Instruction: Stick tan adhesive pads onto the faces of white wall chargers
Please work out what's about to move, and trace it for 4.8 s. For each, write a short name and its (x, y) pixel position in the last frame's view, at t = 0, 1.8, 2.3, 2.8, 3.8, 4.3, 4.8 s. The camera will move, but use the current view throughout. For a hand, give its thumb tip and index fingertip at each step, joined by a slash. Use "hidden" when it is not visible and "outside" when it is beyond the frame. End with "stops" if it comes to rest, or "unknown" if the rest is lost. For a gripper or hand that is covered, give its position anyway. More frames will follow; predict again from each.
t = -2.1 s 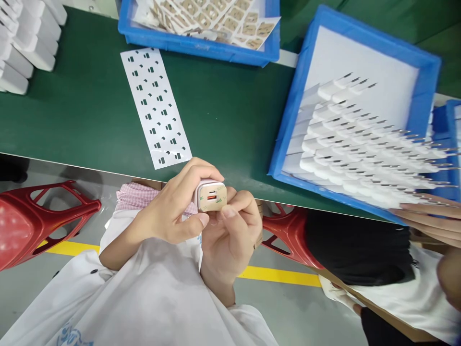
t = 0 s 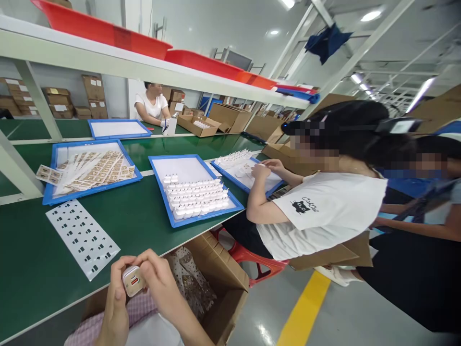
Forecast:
white wall charger: (133, 280) (185, 177) (187, 180) stops
empty white backing sheet: (82, 237) (82, 237) (82, 237) (82, 237) (197, 279) (191, 269) hidden
right hand: (132, 265)/(133, 270) (184, 180)/(182, 175) (183, 180)/(184, 179) (179, 182)/(181, 182) (192, 282)/(193, 278) (187, 270)/(188, 266) unknown

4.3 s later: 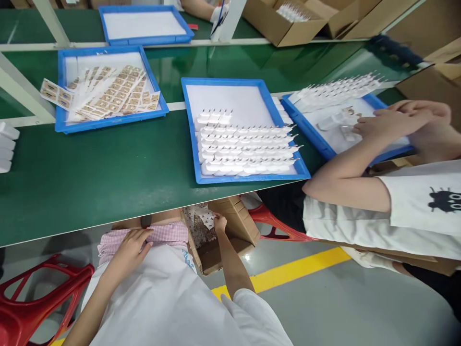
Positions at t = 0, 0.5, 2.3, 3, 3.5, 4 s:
sheet of tan adhesive pads: hidden hidden (42, 43) (97, 204) (123, 226) (77, 193)

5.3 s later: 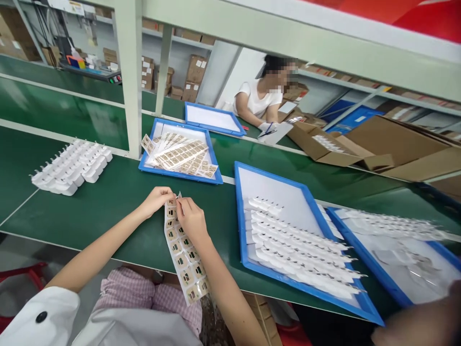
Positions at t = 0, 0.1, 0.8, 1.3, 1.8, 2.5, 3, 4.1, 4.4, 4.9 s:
sheet of tan adhesive pads: (184, 250) (182, 251) (183, 253) (182, 248) (186, 223) stops
tan adhesive pad: hidden hidden (168, 204) (189, 248) (195, 221) (199, 255) (240, 279) (199, 298) (195, 299) (193, 296)
white wall charger: hidden hidden hidden hidden (52, 184) (162, 261) (190, 289) stops
left hand: (178, 195)/(171, 200) (177, 196)/(171, 201) (174, 199)/(168, 204) (165, 198)/(165, 195) (72, 191)/(69, 184) (142, 252)/(151, 234) (191, 302)/(188, 277) (190, 318)/(202, 279) stops
right hand: (178, 201)/(174, 203) (177, 203)/(173, 205) (183, 205)/(182, 213) (189, 254)/(193, 266) (192, 228)/(191, 236) (203, 263)/(200, 285) (233, 290)/(225, 308) (208, 306)/(210, 328) (203, 307)/(205, 327) (202, 305)/(204, 326)

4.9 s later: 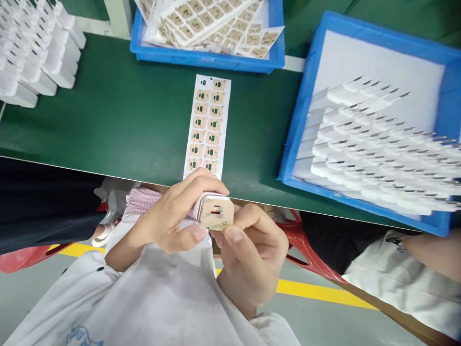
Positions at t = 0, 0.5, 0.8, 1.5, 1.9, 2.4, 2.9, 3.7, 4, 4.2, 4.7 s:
tan adhesive pad: (217, 213) (218, 212) (218, 210) (211, 202) (210, 194) (214, 193) (197, 187) hidden hidden hidden hidden
white wall charger: (208, 207) (211, 206) (210, 205) (208, 198) (209, 192) (213, 190) (196, 184) outside outside (426, 85) (424, 84)
left hand: (218, 243)/(231, 200) (222, 241)/(232, 199) (221, 238)/(231, 198) (218, 213)/(220, 191) (199, 196)/(217, 184) (194, 218)/(222, 185) (194, 195)/(209, 179) (183, 150)/(194, 142) (176, 150)/(183, 149) (175, 149)/(182, 151) (177, 150)/(183, 154)
right hand: (231, 224)/(230, 242) (231, 222)/(230, 240) (230, 222)/(229, 239) (215, 209)/(221, 232) (200, 193)/(217, 209) (199, 184)/(227, 206) (205, 173)/(210, 197) (435, 124)/(457, 99) outside (412, 74)/(405, 74) (391, 82)/(380, 82)

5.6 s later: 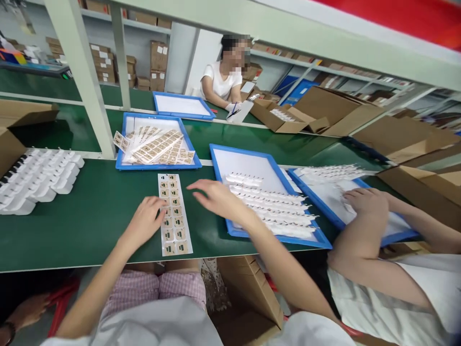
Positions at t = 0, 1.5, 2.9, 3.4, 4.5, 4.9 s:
tan adhesive pad: (164, 185) hidden (175, 178) (187, 230) (216, 257) (210, 260)
white wall charger: hidden hidden (25, 198) (63, 211) (178, 263) (189, 281)
left hand: (165, 206)/(169, 204) (166, 192)/(167, 183) (48, 197)/(37, 183) (74, 213)/(61, 212) (188, 282)/(185, 250) (190, 286)/(194, 270)
right hand: (198, 188)/(189, 184) (167, 188)/(165, 184) (178, 178)/(180, 181) (192, 226)/(197, 237) (214, 257)/(217, 275) (210, 262)/(214, 274)

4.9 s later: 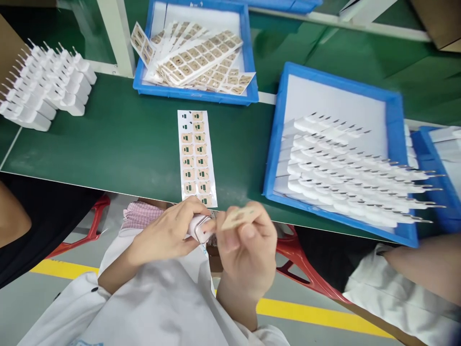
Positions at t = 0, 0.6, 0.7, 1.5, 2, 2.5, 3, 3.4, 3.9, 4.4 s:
tan adhesive pad: (241, 217) (205, 231) (204, 232) (203, 233) (203, 231) (198, 226) (199, 217) (200, 214) (194, 208) (194, 213)
white wall charger: (201, 228) (193, 225) (193, 226) (194, 228) (195, 226) (195, 223) (198, 216) (200, 213) (194, 208) (195, 208)
left hand: (200, 231)/(210, 220) (199, 266)/(214, 219) (201, 267)/(215, 220) (207, 264)/(216, 222) (209, 258)/(216, 220) (207, 242)/(213, 217) (196, 220)/(212, 214) (173, 220)/(211, 208) (192, 222)/(202, 202) (186, 201)/(204, 200)
right hand: (240, 220)/(239, 232) (216, 236)/(218, 253) (215, 237)/(217, 255) (213, 239)/(215, 257) (213, 237)/(215, 254) (206, 233)/(208, 248) (197, 222)/(207, 235) (213, 206)/(212, 226) (206, 192)/(207, 220) (209, 199)/(187, 192)

